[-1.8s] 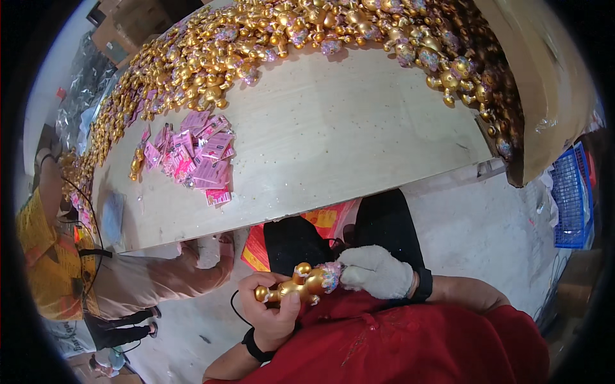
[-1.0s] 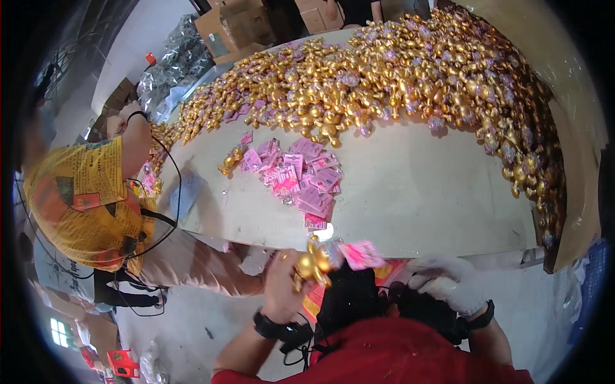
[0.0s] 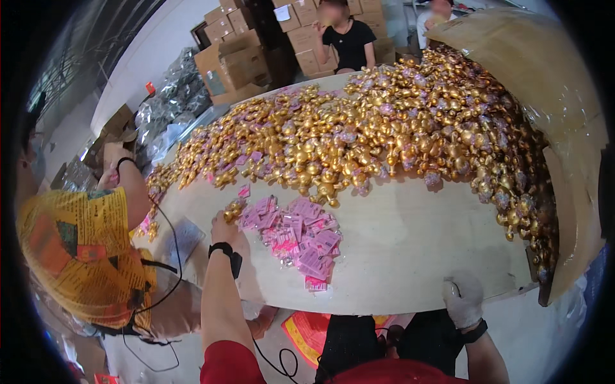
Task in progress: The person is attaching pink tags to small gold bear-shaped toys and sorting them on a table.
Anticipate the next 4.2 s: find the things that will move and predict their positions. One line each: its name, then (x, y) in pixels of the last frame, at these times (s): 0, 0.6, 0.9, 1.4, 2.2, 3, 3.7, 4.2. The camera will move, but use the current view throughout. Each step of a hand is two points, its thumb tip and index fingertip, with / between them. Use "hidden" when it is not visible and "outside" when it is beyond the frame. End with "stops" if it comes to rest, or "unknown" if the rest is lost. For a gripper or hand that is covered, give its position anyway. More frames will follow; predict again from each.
gold bear toy: (234, 208) (226, 214) (229, 217) (231, 221) stops
pink tag: hidden hidden hidden (279, 222) (404, 287) (416, 316) (423, 345) (402, 355)
left hand: (232, 224)/(223, 213) (222, 216)/(215, 215) (251, 223)/(240, 211) (287, 229)/(278, 219) (397, 279)/(400, 277) (413, 328)/(416, 323) (405, 335)/(403, 323) (412, 330)/(408, 328)
right hand: (450, 285)/(450, 282) (449, 284)/(450, 280) (450, 284)/(450, 281) (447, 283)/(448, 278) (410, 309)/(401, 296) (434, 290)/(430, 277) (409, 326)/(400, 300) (397, 349)/(393, 327)

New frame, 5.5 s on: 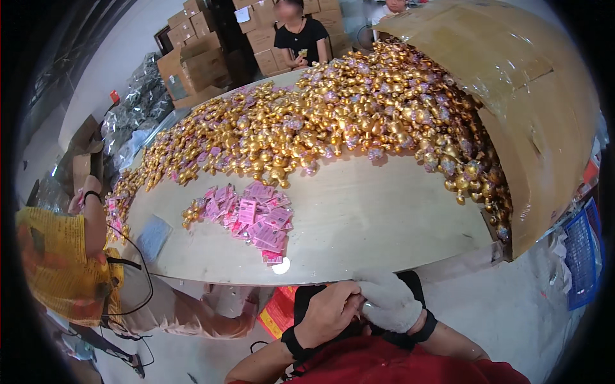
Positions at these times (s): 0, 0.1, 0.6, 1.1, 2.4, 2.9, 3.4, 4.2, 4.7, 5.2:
gold bear toy: hidden hidden hidden hidden (245, 150) (306, 246) (343, 296) (344, 331) (349, 338) (356, 342)
pink tag: (359, 315) (352, 314) hidden hidden hidden (407, 265) (378, 316) hidden hidden hidden
left hand: (360, 298)/(356, 289) (356, 298)/(352, 291) (245, 214)/(231, 206) (235, 197)/(229, 197) (260, 153)/(249, 154) (285, 249)/(287, 243) (336, 312)/(323, 279) (330, 340)/(338, 306) (338, 348)/(345, 314) (340, 356)/(350, 326)
right hand: (360, 301)/(358, 291) (359, 301)/(357, 293) (390, 246)/(384, 247) (397, 244)/(393, 245) (394, 248)/(388, 246) (393, 245)/(382, 245) (362, 295)/(351, 289) (366, 331)/(371, 325) (368, 340)/(373, 333) (376, 341)/(375, 338)

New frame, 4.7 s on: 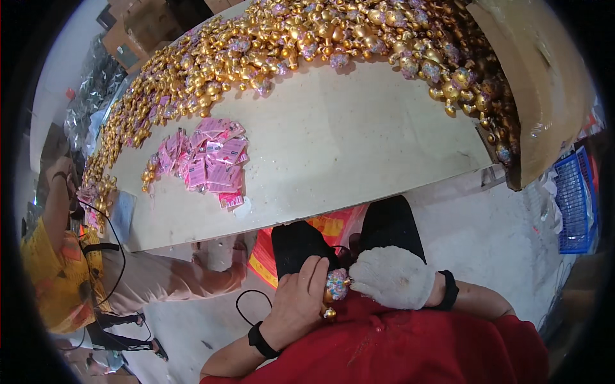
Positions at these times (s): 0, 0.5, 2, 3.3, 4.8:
gold bear toy: (332, 290) (342, 293) (268, 251) (120, 173) (120, 173)
pink tag: hidden hidden (298, 214) (124, 151) (124, 151)
left hand: (324, 299)/(324, 258) (328, 307)/(333, 272) (295, 265)/(275, 228) (156, 167)/(146, 159) (159, 169)/(151, 163)
right hand: (357, 288)/(361, 279) (366, 289)/(364, 285) (368, 211)/(352, 191) (381, 189)/(374, 188) (378, 184)/(373, 189)

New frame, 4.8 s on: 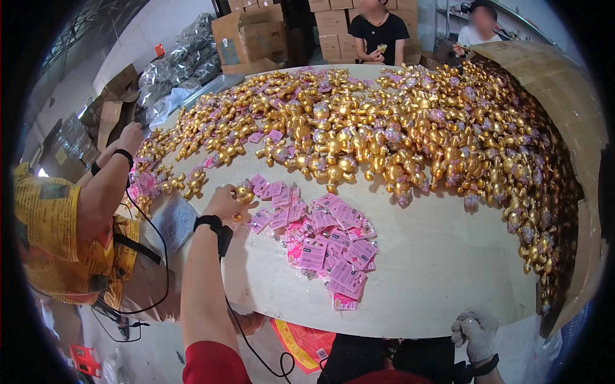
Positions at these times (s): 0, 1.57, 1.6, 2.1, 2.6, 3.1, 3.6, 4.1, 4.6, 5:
pile of pink tags: (325, 240) (397, 259) (405, 259) (476, 261) (463, 259) (473, 262) stops
left hand: (243, 206)/(234, 192) (387, 253)/(388, 242) (395, 255)/(395, 245) (463, 246)/(452, 229) (434, 277)/(433, 261) (423, 270)/(430, 245) (429, 321)/(437, 290) (436, 322)/(440, 296) (243, 245)/(227, 230) (330, 297)/(329, 275)
right hand: (467, 323)/(461, 325) (415, 318)/(424, 283) (422, 321)/(431, 286) (499, 303)/(513, 272) (490, 302)/(497, 274) (467, 327)/(477, 302) (480, 312)/(486, 293) (478, 318)/(484, 300) stops

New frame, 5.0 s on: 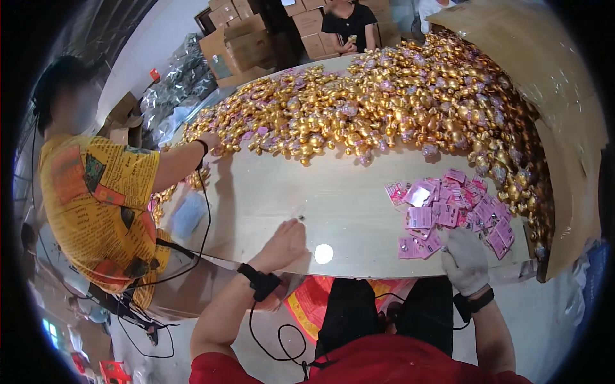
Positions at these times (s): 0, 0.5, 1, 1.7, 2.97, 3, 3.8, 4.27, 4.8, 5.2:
small bell on pink string: (302, 218) (346, 223) (362, 221) stops
left hand: (305, 247)/(302, 229) (373, 254)/(366, 225) (295, 244)/(291, 228) (237, 192)/(236, 194) (166, 211)/(164, 206) (166, 211)/(163, 205) (196, 230)/(198, 226) (169, 216)/(170, 213) (258, 230)/(262, 223) (366, 224)/(366, 214)

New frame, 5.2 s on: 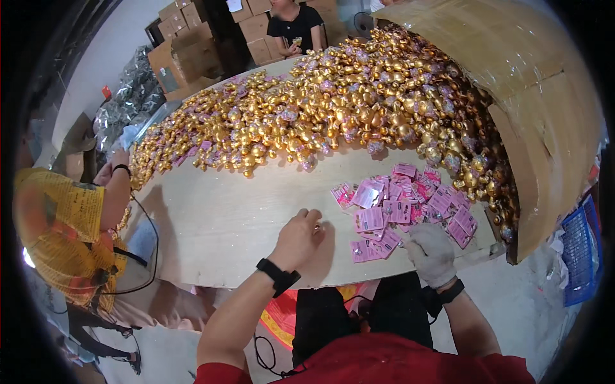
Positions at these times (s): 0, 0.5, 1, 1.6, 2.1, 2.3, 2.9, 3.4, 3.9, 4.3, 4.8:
pink tag: hidden hidden (363, 198) (362, 196) (380, 295) (377, 292) (368, 290) (381, 302) (377, 316) (384, 308) (376, 307)
small bell on pink string: (318, 227) (298, 227) stops
left hand: (320, 230)/(319, 219) (302, 228)/(297, 220) (364, 228)/(360, 209) (363, 203)/(358, 198) (378, 300)/(372, 296) (374, 296)/(368, 296) (365, 295)/(360, 293) (369, 314)/(362, 311) (371, 311)/(369, 307) (380, 311)/(377, 305) (387, 307)/(383, 307)
right hand: (411, 243)/(413, 239) (411, 247)/(411, 240) (409, 247)/(410, 241) (407, 250)/(409, 240) (386, 309)/(381, 289) (384, 302)/(380, 290) (371, 300)/(355, 297) (385, 286)/(374, 289) (375, 324)/(373, 322) (378, 330)/(364, 300) (376, 316)/(375, 299)

